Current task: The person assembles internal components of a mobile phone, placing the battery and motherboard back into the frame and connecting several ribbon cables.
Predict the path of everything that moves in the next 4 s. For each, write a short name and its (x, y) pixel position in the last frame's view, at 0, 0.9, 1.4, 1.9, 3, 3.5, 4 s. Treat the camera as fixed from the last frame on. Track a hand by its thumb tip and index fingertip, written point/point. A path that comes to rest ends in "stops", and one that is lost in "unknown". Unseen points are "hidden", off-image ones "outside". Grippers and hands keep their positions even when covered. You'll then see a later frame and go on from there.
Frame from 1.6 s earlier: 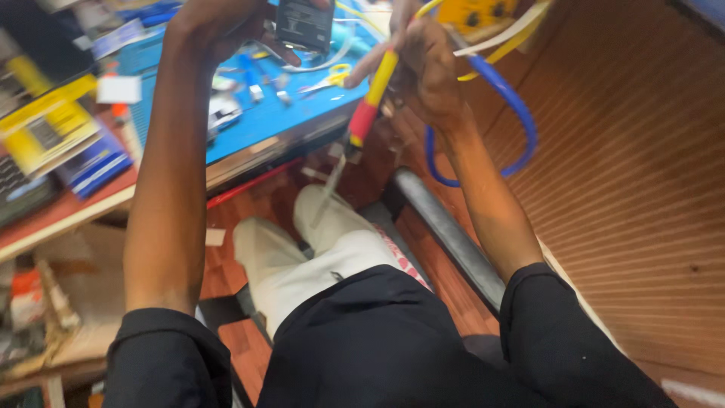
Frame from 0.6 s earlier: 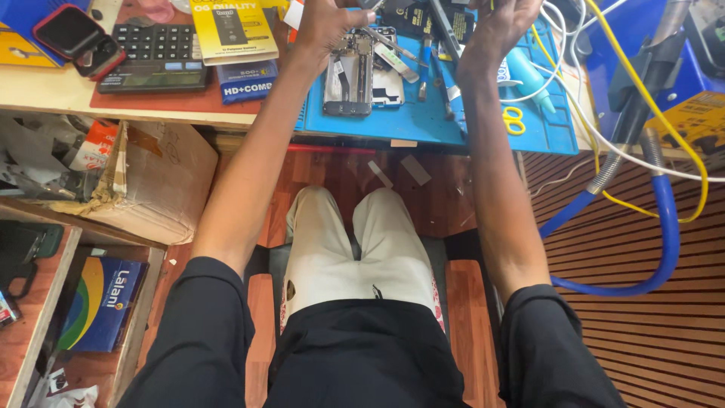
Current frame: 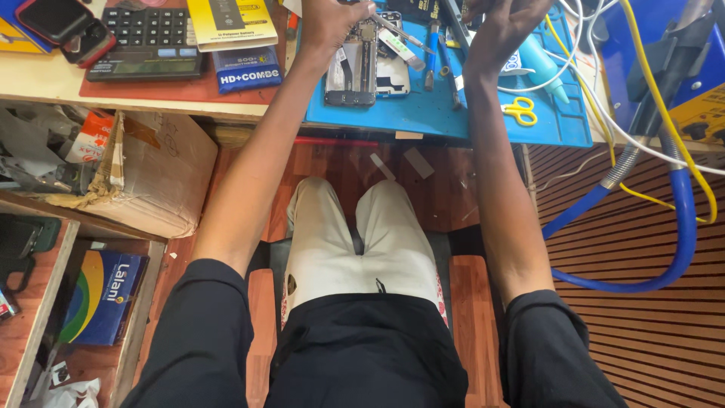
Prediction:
red and yellow soldering iron: hidden hidden hidden hidden hidden (453, 26) outside
left hand: (371, 9)/(360, 2) (373, 17)/outside (370, 20)/(362, 1) (370, 20)/(364, 5) (370, 21)/(362, 7) (370, 22)/(360, 4) (378, 5)/outside

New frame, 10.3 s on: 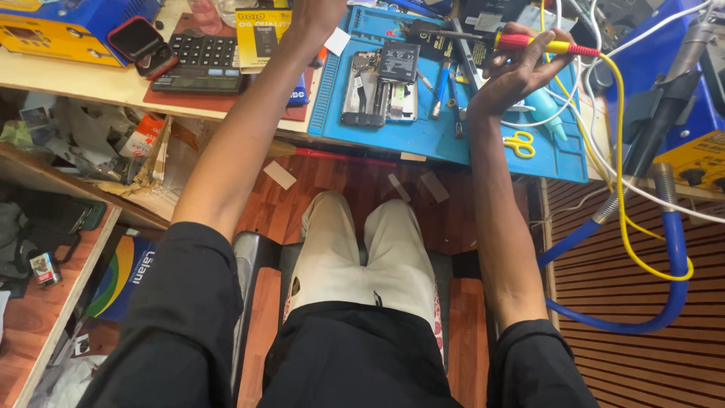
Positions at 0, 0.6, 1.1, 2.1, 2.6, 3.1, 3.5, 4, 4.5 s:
red and yellow soldering iron: (523, 43) (519, 34) (451, 41) (444, 56) (440, 55) (438, 57) (496, 28) (504, 38) (473, 41)
spool of solder wire: hidden (383, 10) (399, 18) (384, 28) (376, 31) (374, 34) (365, 40) (363, 45) (363, 52)
left hand: outside (373, 7)/(384, 2) (395, 21)/(406, 1) (404, 48)/(406, 24) (405, 47)/(400, 45) (402, 45)/(402, 40) (386, 58)/(382, 56) (377, 69)/(378, 60) (377, 75)/(376, 66)
right hand: (554, 37)/(557, 28) (542, 36)/(559, 20) (435, 30)/(430, 19) (425, 40)/(426, 34) (422, 37)/(424, 36) (424, 42)/(424, 38) (506, 31)/(553, 10) (530, 32)/(562, 14) (495, 28)/(541, 2)

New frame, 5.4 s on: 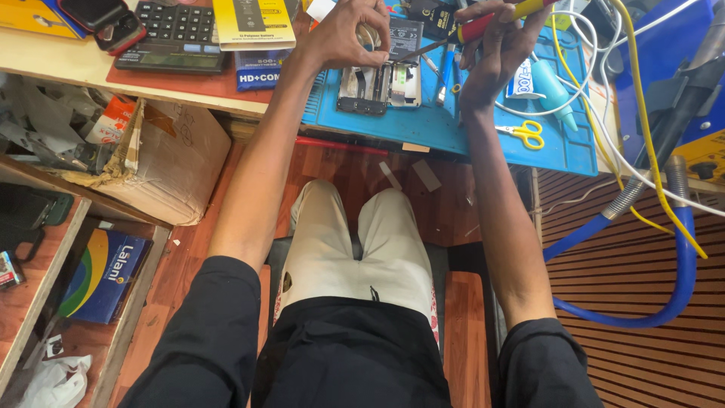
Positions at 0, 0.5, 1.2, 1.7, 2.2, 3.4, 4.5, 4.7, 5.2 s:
red and yellow soldering iron: (485, 24) (482, 25) (483, 27) (477, 28) (475, 29) (472, 28) (493, 22) (501, 20) (512, 20)
spool of solder wire: (368, 35) (368, 35) (369, 36) (369, 35) (368, 36) (368, 35) (369, 33) (368, 32) (373, 14)
left hand: (382, 62)/(380, 52) (383, 63)/(380, 51) (382, 62)/(380, 49) (381, 62)/(379, 49) (382, 62)/(381, 47) (379, 62)/(377, 49) (379, 58)/(379, 46) (383, 56)/(378, 47) (394, 31)/(389, 16)
right hand: (508, 12)/outside (507, 13)/outside (507, 14)/outside (504, 13)/outside (497, 16)/outside (491, 18)/outside (521, 10)/outside (532, 8)/outside (553, 17)/outside

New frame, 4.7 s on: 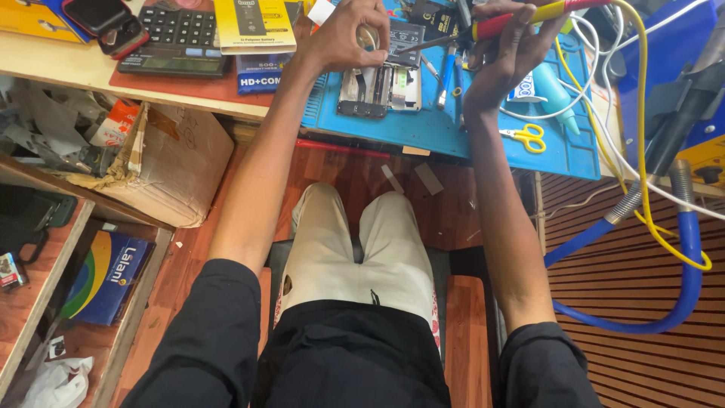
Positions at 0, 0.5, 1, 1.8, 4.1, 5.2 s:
red and yellow soldering iron: (501, 24) (513, 24) (582, 32) hidden outside outside
spool of solder wire: (367, 36) (371, 18) (400, 28) (446, 43) stops
left hand: (382, 60)/(378, 51) (394, 35)/(388, 20) (444, 40)/(433, 10) (664, 84)/(647, 95) outside outside
right hand: (530, 11)/outside (551, 21)/(579, 3) (582, 44)/(598, 43) (673, 132)/(681, 138) outside outside

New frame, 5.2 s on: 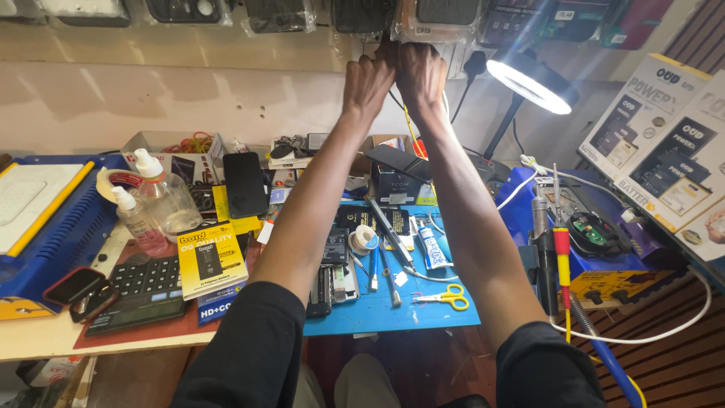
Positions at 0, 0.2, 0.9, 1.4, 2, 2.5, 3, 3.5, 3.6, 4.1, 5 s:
black phone battery: (335, 246) (335, 246) (335, 246) (324, 255) (323, 249) (331, 244) (334, 230) (320, 245) (319, 247) (322, 245) (312, 257)
yellow power plug with cord: (403, 54) (397, 58) (369, 158) (334, 178) (334, 178) (334, 178) (334, 178) (334, 178) (334, 178) (334, 178) hidden
left hand: (371, 80)/(376, 71) (371, 77)/(373, 79) (356, 150)/(365, 125) (283, 247)/(277, 248) (284, 231)/(280, 226) (329, 239)/(323, 218) (322, 225)/(321, 214) (320, 218)/(315, 205) (325, 222)/(319, 207) (331, 222)/(322, 208) (320, 221)/(320, 222)
right hand: (400, 59)/(405, 54) (395, 73)/(404, 50) (379, 145)/(382, 127) (327, 244)/(323, 226) (332, 220)/(333, 210) (349, 214)/(348, 213) (367, 204)/(367, 213) (368, 203)/(375, 203) (358, 204)/(354, 203) (344, 222)/(342, 205) (337, 223)/(335, 220)

